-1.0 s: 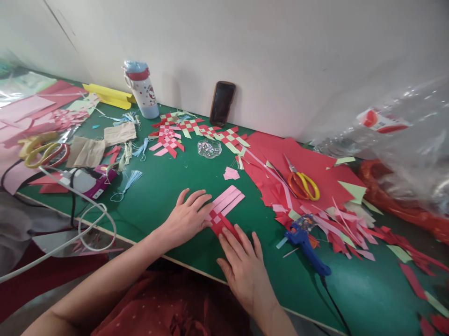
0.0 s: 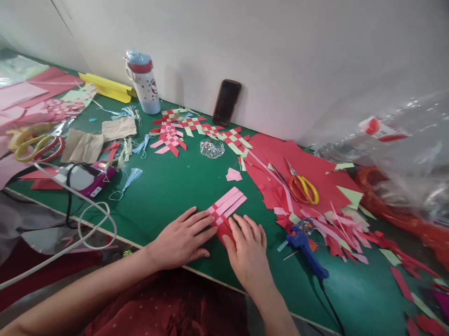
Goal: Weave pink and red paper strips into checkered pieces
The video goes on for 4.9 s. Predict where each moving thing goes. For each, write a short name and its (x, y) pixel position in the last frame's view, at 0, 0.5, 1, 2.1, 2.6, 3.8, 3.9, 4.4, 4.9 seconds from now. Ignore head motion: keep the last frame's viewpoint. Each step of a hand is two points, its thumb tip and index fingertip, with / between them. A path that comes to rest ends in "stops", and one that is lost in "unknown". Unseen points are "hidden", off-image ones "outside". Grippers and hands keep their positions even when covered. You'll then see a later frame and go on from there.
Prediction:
pink and red partly woven paper piece: (222, 218) (222, 216) (222, 215) (224, 219) (222, 220) (217, 231) stops
left hand: (209, 254)/(217, 229) (210, 255)/(217, 229) (210, 255)/(218, 228) (216, 239)/(219, 212) (212, 235)/(219, 214) (199, 276)/(212, 249) stops
right hand: (228, 235)/(228, 220) (223, 228)/(223, 215) (217, 217)/(215, 205) (227, 196)/(227, 181) (227, 253)/(222, 233) (226, 251)/(226, 239) (216, 247)/(218, 232) (221, 241)/(220, 227) (220, 235)/(215, 222)

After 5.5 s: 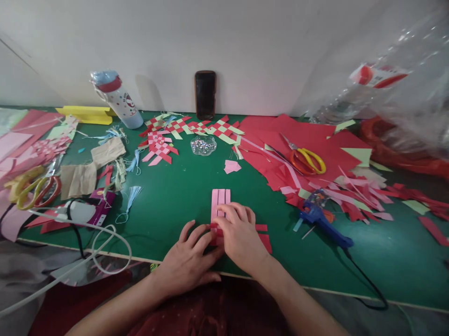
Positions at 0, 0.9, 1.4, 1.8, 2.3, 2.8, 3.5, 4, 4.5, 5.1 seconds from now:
left hand: (221, 279)/(226, 246) (219, 277)/(226, 246) (219, 276)/(226, 245) (221, 278)/(227, 244) (222, 259)/(225, 234) (215, 212)/(231, 209) (221, 248)/(221, 238) (222, 241)/(222, 243) (228, 283)/(228, 249) (227, 280)/(229, 247)
right hand: (223, 227)/(213, 223) (238, 232)/(234, 226) (235, 238)/(230, 229) (236, 244)/(232, 229) (236, 256)/(228, 236) (235, 256)/(229, 236) (232, 258)/(227, 237) (235, 257)/(229, 236) (237, 255)/(229, 235) (232, 234)/(222, 224)

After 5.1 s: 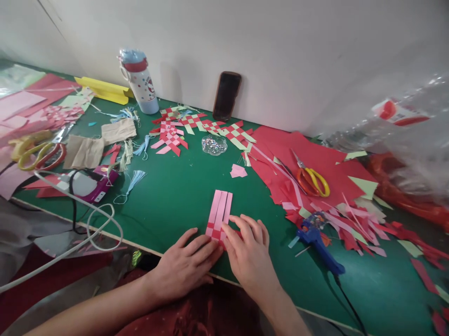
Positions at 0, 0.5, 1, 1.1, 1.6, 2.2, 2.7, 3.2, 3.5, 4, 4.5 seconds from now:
blue hot glue gun: (311, 234) (311, 234) (311, 234) (311, 234) (311, 234) (322, 241) (414, 290) outside (323, 278) (293, 267) (303, 286)
left hand: (215, 282)/(222, 250) (214, 280)/(221, 251) (215, 281)/(223, 248) (215, 282)/(223, 248) (216, 281)/(221, 250) (207, 270)/(223, 252) (208, 270)/(225, 252) (209, 267)/(222, 253) (206, 255)/(216, 246) (223, 241)/(228, 243) (223, 250)/(227, 244)
right hand: (229, 237)/(220, 226) (220, 235)/(209, 224) (223, 230)/(211, 218) (221, 229)/(210, 218) (285, 238)/(279, 218) (327, 252)/(327, 233) (402, 292)/(387, 282) (416, 308)/(380, 283) (339, 297)/(317, 282) (293, 283)/(279, 272) (303, 307)/(287, 290)

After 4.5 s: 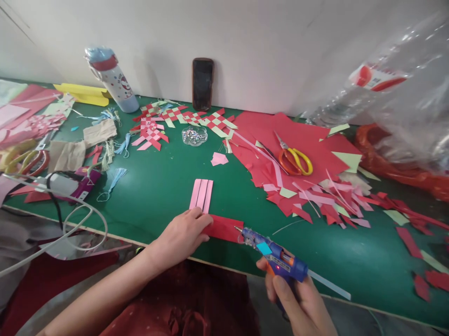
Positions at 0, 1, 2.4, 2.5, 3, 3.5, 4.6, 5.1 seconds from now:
blue hot glue gun: (277, 259) (248, 263) (233, 255) (233, 255) (238, 258) (229, 255) (336, 284) (335, 278)
left hand: (204, 233)/(208, 228) (202, 227)/(202, 232) (199, 227)/(200, 232) (199, 227)/(201, 232) (199, 226)/(200, 232) (198, 226)/(203, 231) (198, 228)/(196, 234) (199, 227)/(197, 234)
right hand: (277, 277)/(265, 265) (250, 279)/(240, 271) (231, 267)/(228, 245) (231, 267)/(228, 244) (237, 273)/(231, 251) (232, 267)/(228, 249) (357, 289)/(311, 287) (355, 274)/(318, 283)

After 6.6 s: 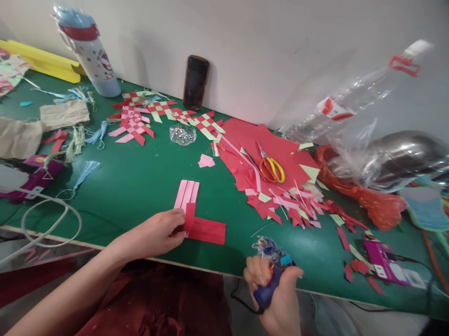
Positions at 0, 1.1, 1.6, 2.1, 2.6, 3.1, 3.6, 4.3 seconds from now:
blue hot glue gun: (275, 270) (274, 271) (295, 274) (217, 265) (210, 258) (213, 261) (210, 261) (208, 261)
right hand: (302, 269)/(269, 284) (280, 272)/(258, 283) (272, 274)/(260, 278) (209, 273)/(212, 256) (202, 265)/(207, 251) (203, 267)/(207, 253) (202, 266)/(206, 252) (200, 265)/(202, 252)

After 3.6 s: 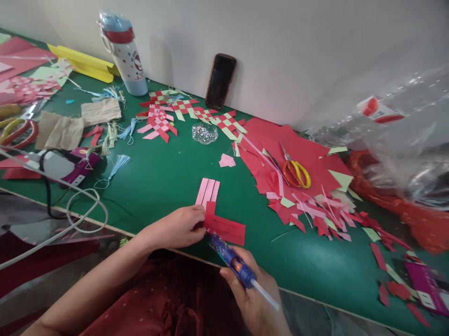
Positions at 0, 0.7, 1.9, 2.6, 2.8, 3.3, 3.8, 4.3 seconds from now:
pink and red partly woven paper piece: (212, 217) (212, 216) (212, 217) (212, 218) (213, 218) (215, 221) (221, 227) (221, 227)
blue hot glue gun: (233, 261) (231, 261) (230, 263) (286, 270) (307, 277) (310, 251) (290, 261) (285, 267)
left hand: (203, 226)/(210, 233) (203, 226)/(210, 233) (205, 228)/(215, 231) (203, 228)/(203, 233) (205, 232)/(207, 232) (207, 231)/(211, 235) (242, 241)/(241, 229) (244, 230)/(242, 232)
right hand: (226, 266)/(228, 252) (223, 264)/(224, 252) (223, 268)/(226, 251) (284, 270)/(263, 274) (320, 278)/(286, 282) (324, 250)/(298, 241) (306, 264)/(277, 277) (294, 268)/(265, 272)

